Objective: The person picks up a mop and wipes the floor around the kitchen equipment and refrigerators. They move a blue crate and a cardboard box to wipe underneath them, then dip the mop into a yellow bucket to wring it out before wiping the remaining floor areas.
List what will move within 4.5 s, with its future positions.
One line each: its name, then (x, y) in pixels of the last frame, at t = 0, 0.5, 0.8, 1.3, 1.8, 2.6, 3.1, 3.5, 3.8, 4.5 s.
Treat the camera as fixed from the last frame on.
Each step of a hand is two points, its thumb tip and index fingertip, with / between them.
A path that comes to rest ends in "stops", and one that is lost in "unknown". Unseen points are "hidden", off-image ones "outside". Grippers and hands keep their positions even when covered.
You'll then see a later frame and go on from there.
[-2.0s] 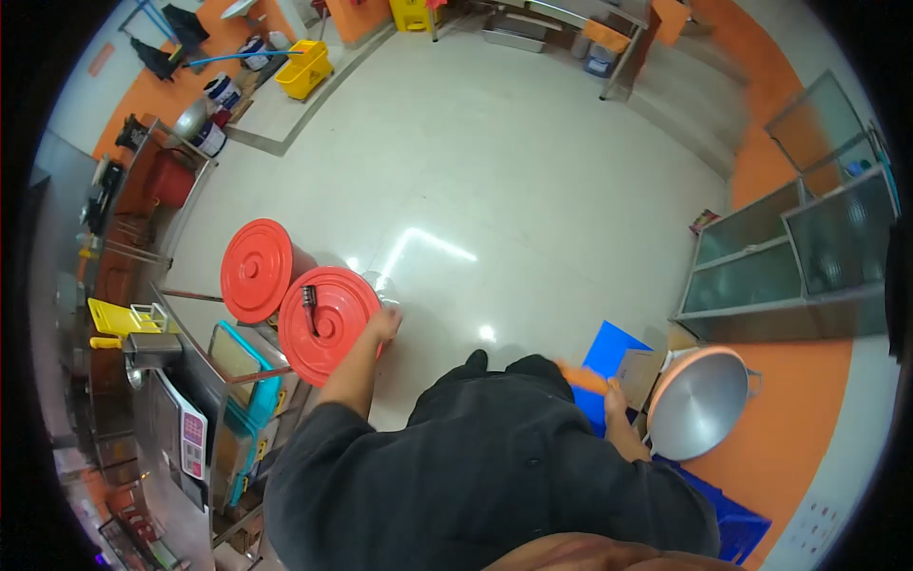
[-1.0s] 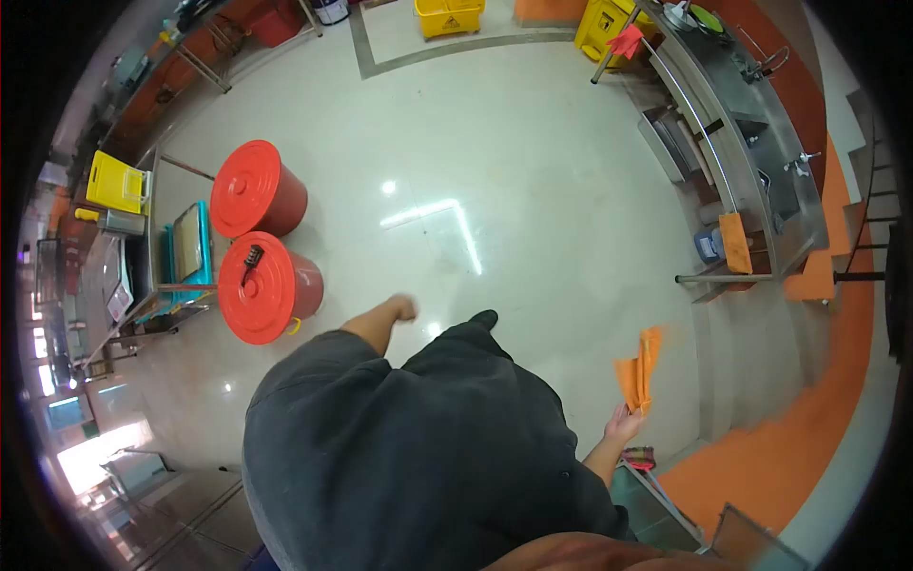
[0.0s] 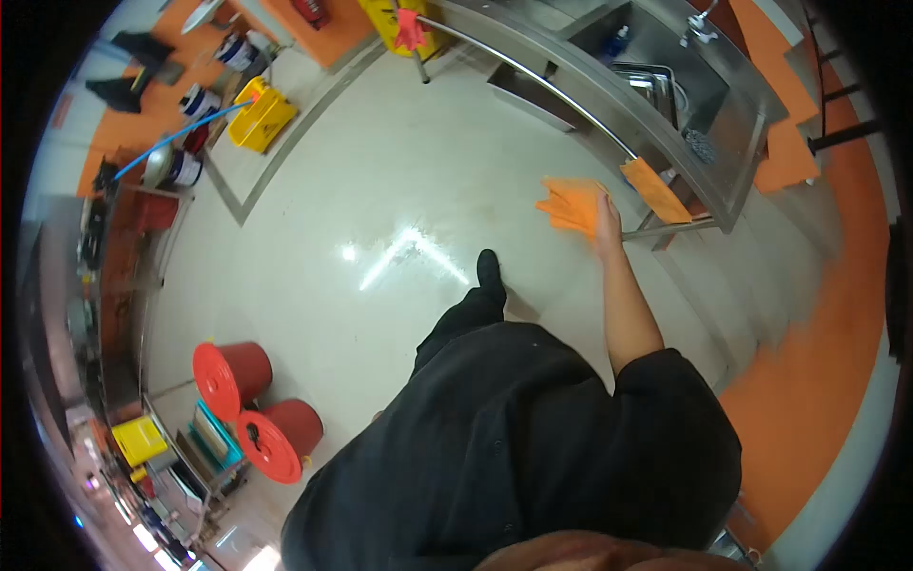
orange cloth: (573, 206) (646, 134) stops
mop with blue handle: (185, 130) (185, 130) (185, 130) (185, 130) (185, 130) (185, 130) (185, 130) (174, 141) (168, 150) (106, 171)
left hand: (402, 414)/(403, 420) (403, 179)/(400, 185) (434, 268)/(429, 279) (467, 305)/(464, 309) (325, 178)/(324, 174) (302, 209)/(303, 211) (272, 201)/(277, 201) (198, 205)/(199, 208) (225, 179)/(228, 179) (258, 125)/(264, 123)
right hand: (605, 194)/(592, 191) (678, 85)/(692, 89) (592, 104)/(601, 88) (523, 40)/(525, 31) (524, 52)/(529, 50) (324, 66)/(329, 67) (192, 130)/(195, 132) (189, 126)/(187, 121) (159, 148)/(159, 145) (83, 184)/(88, 184)

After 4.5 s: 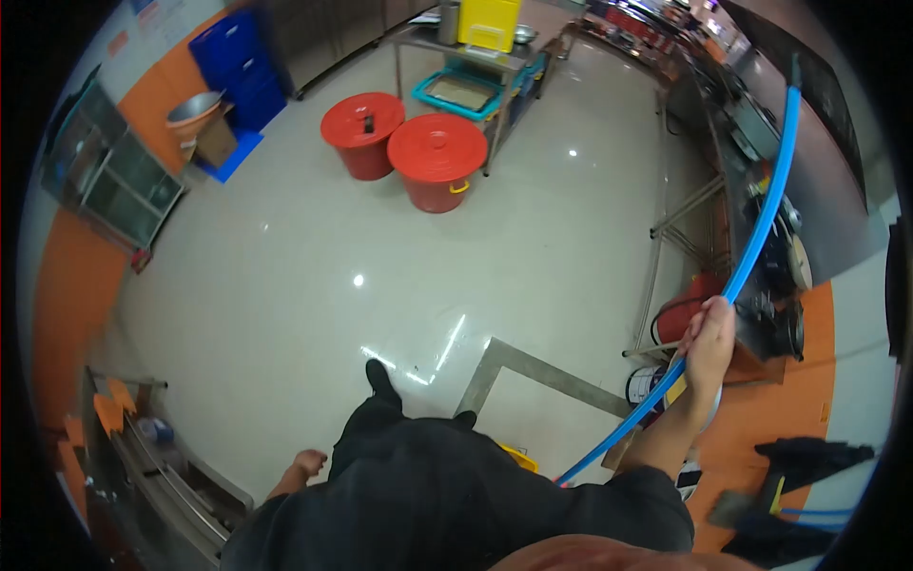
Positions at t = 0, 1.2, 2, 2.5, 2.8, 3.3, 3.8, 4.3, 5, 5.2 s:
mop with blue handle: (682, 364) (271, 77) (267, 45) outside outside outside outside outside outside outside
left hand: (324, 462)/(322, 464) (268, 151)/(286, 153) (264, 105)/(267, 105) (229, 150)/(230, 154) (238, 119)/(238, 122) (298, 27)/(297, 31) (302, 47)/(300, 51) outside (380, 2)/(376, 6) (394, 4)/(391, 7)
right hand: (720, 301)/(703, 309) (283, 51)/(282, 65) outside outside outside outside outside outside outside outside

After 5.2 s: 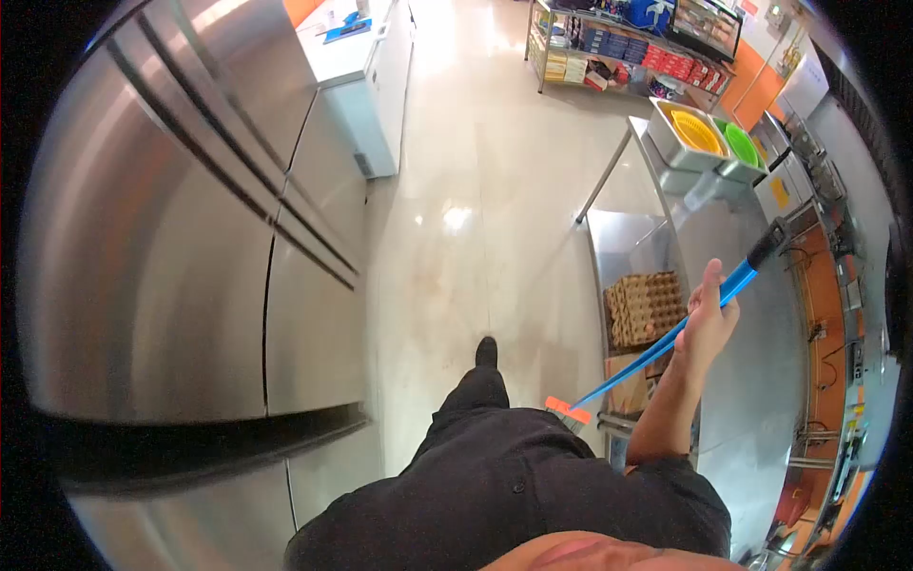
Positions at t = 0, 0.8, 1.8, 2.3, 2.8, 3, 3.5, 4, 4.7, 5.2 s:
mop with blue handle: (656, 350) (569, 87) (530, 92) (496, 55) (502, 44) (484, 33) (456, 29) (446, 52) (440, 52) (455, 59)
left hand: (399, 477)/(395, 477) (472, 222)/(467, 222) (474, 86)/(471, 91) (462, 87)/(458, 93) (458, 107)/(457, 116) (444, 97)/(442, 105) (458, 39)/(462, 34) (456, 63)/(455, 63) (439, 62)/(440, 62) (462, 69)/(463, 68)
right hand: (719, 261)/(710, 300) (580, 101)/(582, 102) (558, 102)/(558, 109) (510, 65)/(509, 69) (526, 47)/(527, 49) (501, 35)/(502, 36) (468, 21)/(468, 26) (457, 46)/(458, 51) (446, 48)/(445, 52) (472, 48)/(469, 48)

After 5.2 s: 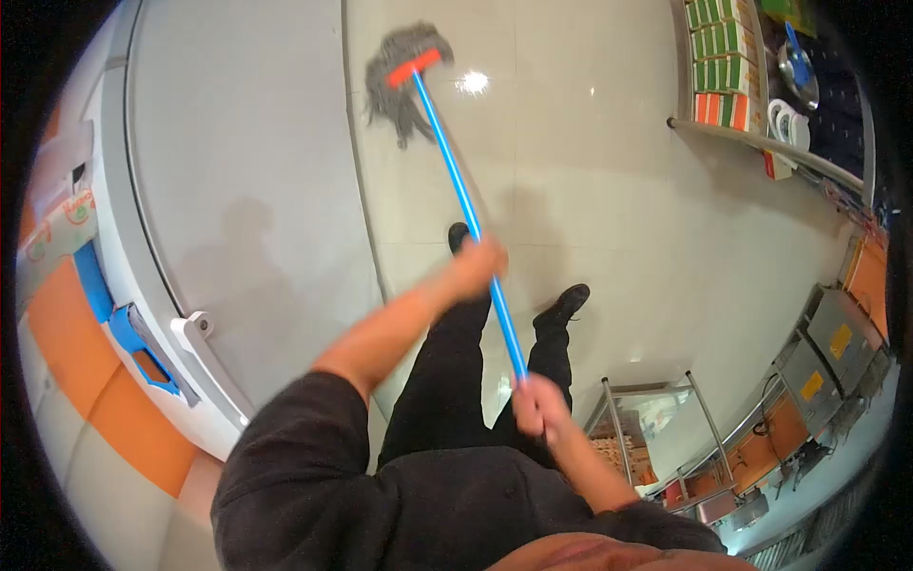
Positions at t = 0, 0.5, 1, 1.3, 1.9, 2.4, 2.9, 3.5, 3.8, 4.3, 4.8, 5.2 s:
mop with blue handle: (465, 207) (532, 257) (621, 211) (647, 352) (594, 339) (621, 330) (680, 352) (455, 299) (494, 389) (479, 362) (654, 397) (579, 430)
left hand: (488, 266)/(493, 264) (525, 309)/(525, 305) (605, 233)/(605, 226) (626, 378)/(627, 378) (591, 397)/(594, 398) (603, 354)/(607, 355) (666, 371)/(666, 370) (472, 308)/(470, 311) (517, 424)/(516, 426) (481, 351)/(484, 351) (650, 408)/(651, 407) (587, 443)/(587, 444)
right hand: (524, 375)/(516, 382) (536, 427)/(521, 430) (609, 339)/(596, 351) (608, 451)/(596, 462) (603, 478)/(592, 495) (636, 453)/(626, 451) (641, 439)/(630, 449) (505, 421)/(501, 422) (552, 510)/(547, 509) (546, 444)/(540, 449) (631, 492)/(620, 500) (589, 518)/(584, 527)

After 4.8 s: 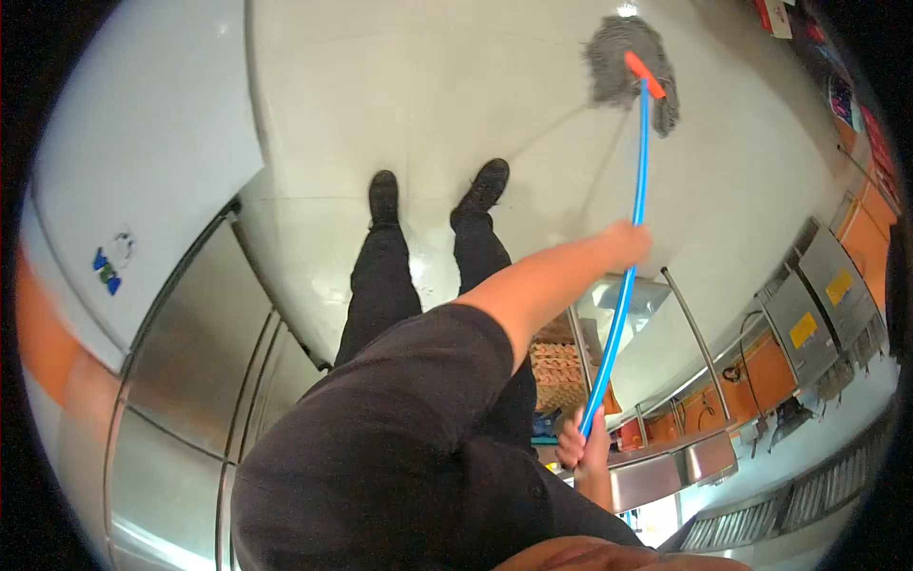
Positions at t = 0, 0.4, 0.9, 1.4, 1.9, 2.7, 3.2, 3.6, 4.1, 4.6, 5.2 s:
mop with blue handle: (639, 214) (494, 257) (284, 188) (292, 254) (525, 253) (458, 333) (557, 279) (514, 364) (506, 368) (478, 349) (308, 358)
left hand: (629, 252)/(631, 250) (515, 299)/(513, 300) (327, 196)/(326, 198) (324, 260)/(325, 259) (533, 270)/(536, 267) (442, 379)/(446, 377) (529, 256)/(539, 261) (486, 393)/(487, 392) (484, 391)/(487, 383) (469, 383)/(471, 377) (331, 373)/(330, 370)
right hand: (603, 405)/(581, 420) (518, 453)/(507, 471) (357, 353)/(356, 372) (378, 402)/(377, 412) (493, 440)/(490, 427) (430, 478)/(430, 465) (503, 376)/(507, 355) (472, 466)/(471, 450) (471, 457)/(466, 443) (467, 456)/(462, 449) (365, 444)/(366, 442)

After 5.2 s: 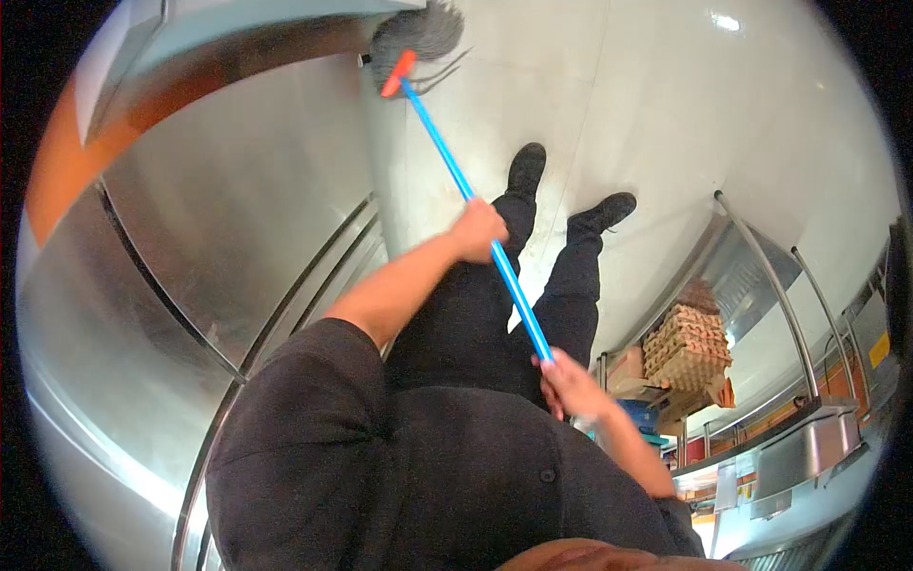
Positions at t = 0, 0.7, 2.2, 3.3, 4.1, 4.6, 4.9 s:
mop with blue handle: (468, 197) (683, 275) (474, 236) (591, 295) (588, 356) (503, 322) (574, 355)
left hand: (486, 246)/(485, 240) (670, 333)/(670, 333) (482, 237)/(480, 235) (599, 359)/(597, 360) (581, 393)/(583, 392) (516, 320)/(512, 318) (566, 364)/(568, 364)
right hand: (545, 363)/(541, 364) (635, 453)/(639, 440) (552, 339)/(546, 322) (598, 471)/(591, 464) (561, 484)/(554, 476) (548, 421)/(544, 404) (585, 462)/(583, 446)

